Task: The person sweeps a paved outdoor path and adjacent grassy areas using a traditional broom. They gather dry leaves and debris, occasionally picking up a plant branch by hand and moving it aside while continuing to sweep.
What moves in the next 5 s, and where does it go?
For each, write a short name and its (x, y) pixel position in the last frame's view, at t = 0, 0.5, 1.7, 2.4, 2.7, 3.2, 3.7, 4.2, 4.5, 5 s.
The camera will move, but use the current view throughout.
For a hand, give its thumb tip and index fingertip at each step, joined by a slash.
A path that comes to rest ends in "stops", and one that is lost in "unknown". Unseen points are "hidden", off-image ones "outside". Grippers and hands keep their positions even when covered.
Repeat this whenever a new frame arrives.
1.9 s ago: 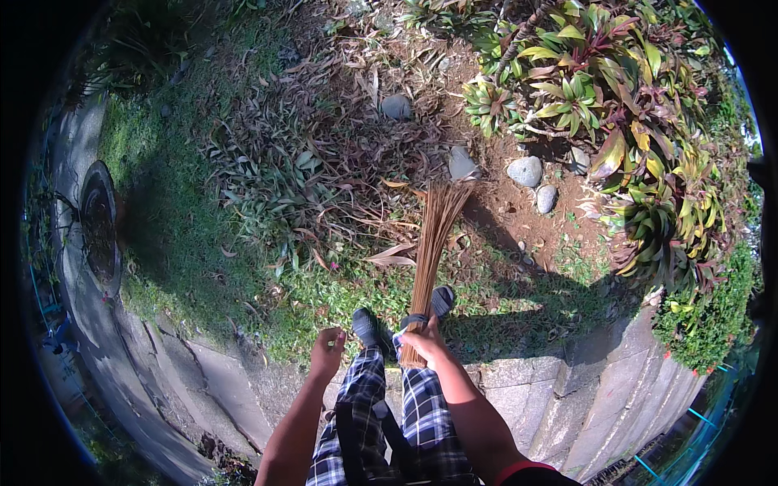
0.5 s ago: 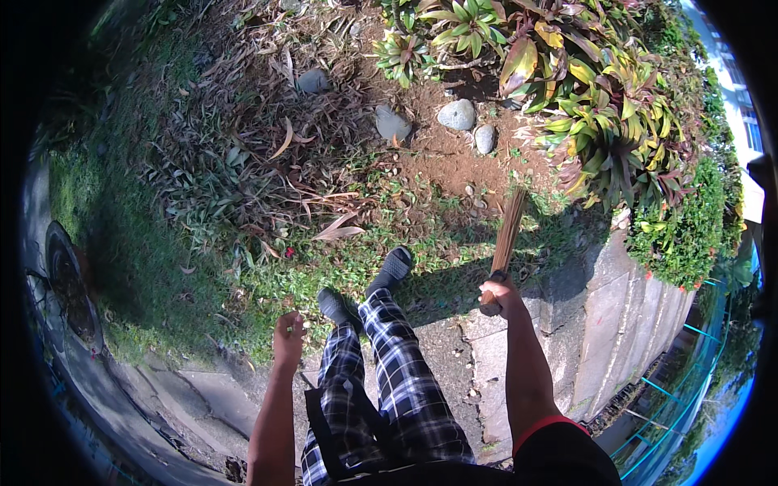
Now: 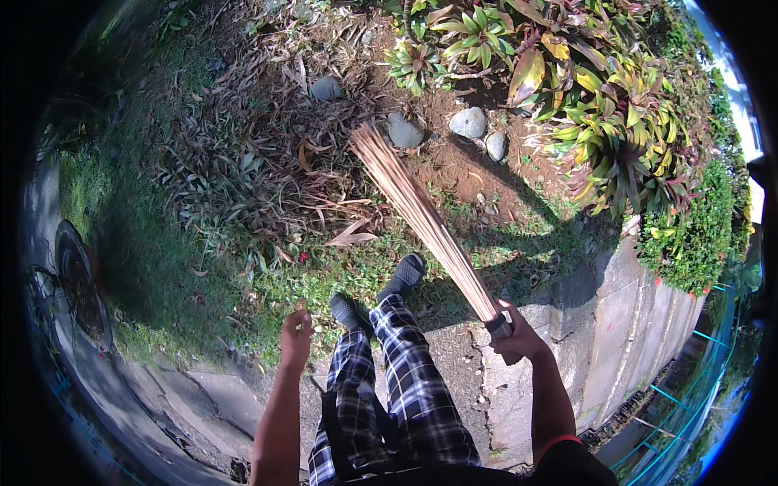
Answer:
stick broom: (432, 233) (321, 240) (533, 240) (409, 199) (412, 151) (415, 171) (392, 248) (469, 174) (387, 234) (384, 199)
left hand: (307, 317)/(305, 316) (313, 326)/(310, 323) (309, 330)/(308, 328) (296, 333)/(296, 331) (300, 335)/(299, 333) (300, 331)/(301, 330) (319, 291)/(318, 290) (357, 236)/(349, 236) (375, 207)/(356, 202) (353, 203)/(337, 161)
right hand: (492, 344)/(495, 302) (362, 292)/(358, 242) (513, 296)/(517, 288) (476, 277)/(468, 242) (396, 216)/(410, 192) (445, 250)/(449, 203) (467, 323)/(452, 277) (471, 236)/(479, 216) (470, 260)/(456, 232) (396, 144)/(417, 116)

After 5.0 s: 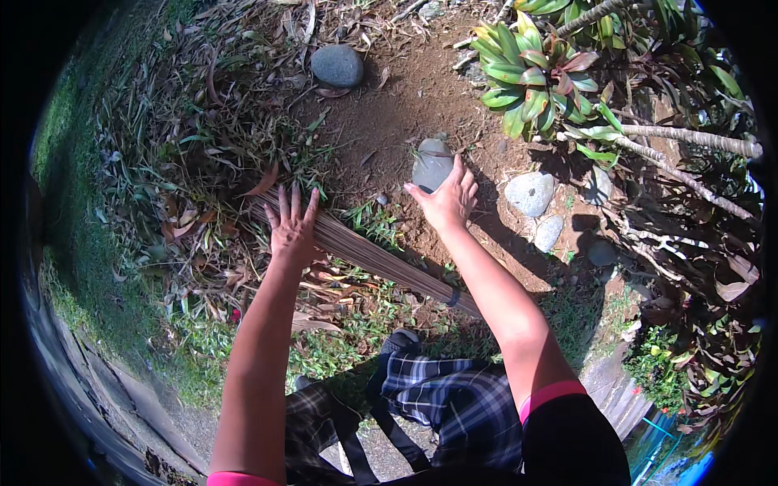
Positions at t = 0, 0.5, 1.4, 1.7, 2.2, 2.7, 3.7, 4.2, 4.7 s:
stick broom: (371, 259) (371, 257) (371, 257) (371, 257) (371, 257) (423, 245) (573, 251) (512, 304) (528, 319)
large smooth gray stone: (432, 165) (432, 169) (462, 108) (470, 111) stops
large pale speckled stone: (530, 193) (530, 193) (530, 193) (526, 192) (473, 262) stops
left hand: (324, 261)/(316, 189) (325, 250)/(311, 187) (320, 249)/(307, 185) (319, 250)/(304, 187) (320, 249)/(304, 186) (338, 231)/(314, 181) (346, 274)/(343, 253) (356, 282)/(355, 265) (348, 279)/(345, 263)
right hand: (416, 190)/(464, 157) (417, 198)/(457, 162) (456, 145)/(498, 105) (509, 217)/(538, 172) (441, 278)/(443, 233) (461, 290)/(464, 254) (579, 293)/(595, 261) (534, 350)/(552, 314) (551, 355)/(558, 320)

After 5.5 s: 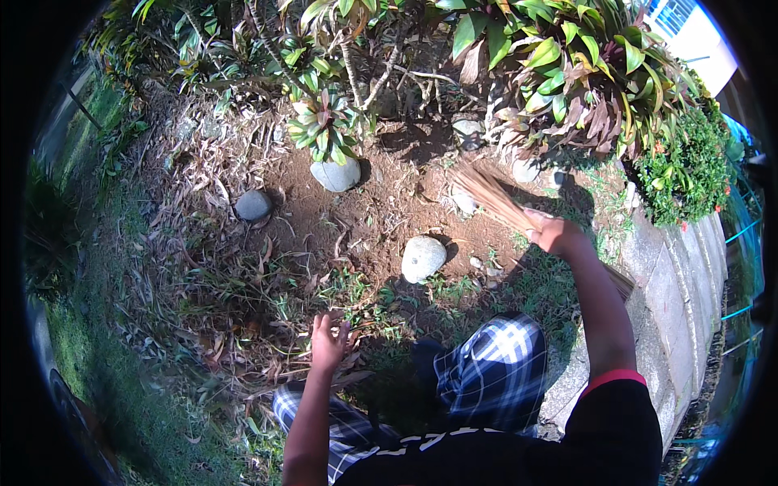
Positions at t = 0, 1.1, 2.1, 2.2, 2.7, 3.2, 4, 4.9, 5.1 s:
stick broom: (535, 226) (529, 276) (467, 247) (440, 305) (457, 298) (435, 315) (388, 322) (381, 320) (381, 320)
large pale speckled stone: (423, 259) (423, 259) (423, 259) (423, 259) (423, 259) (423, 259) (423, 259) (412, 223) (394, 214)
left hand: (347, 325)/(338, 317) (360, 319)/(353, 311) (362, 329)/(353, 319) (359, 331)/(351, 324) (348, 335)/(343, 330) (357, 331)/(349, 328) (376, 331)/(347, 293) unknown
right hand: (532, 232)/(533, 208) (540, 288)/(546, 267) (472, 258)/(466, 235) (450, 297)/(433, 275) (477, 297)/(462, 273) (471, 307)/(450, 287) (448, 322)/(428, 301) (408, 232)/(399, 203) (391, 209)/(404, 177)

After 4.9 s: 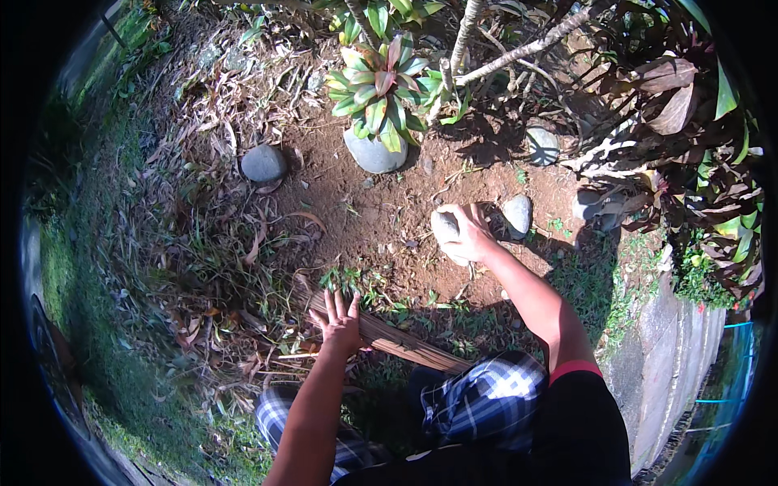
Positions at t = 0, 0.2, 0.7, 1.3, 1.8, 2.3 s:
large pale speckled stone: (452, 233) (433, 215) (431, 230) (433, 164) (434, 182) (434, 182)
right hand: (446, 244)/(443, 206) (432, 211)/(456, 175) (407, 226)/(458, 204) (443, 181)/(426, 147) (483, 198)/(520, 180) (502, 216)/(528, 216)

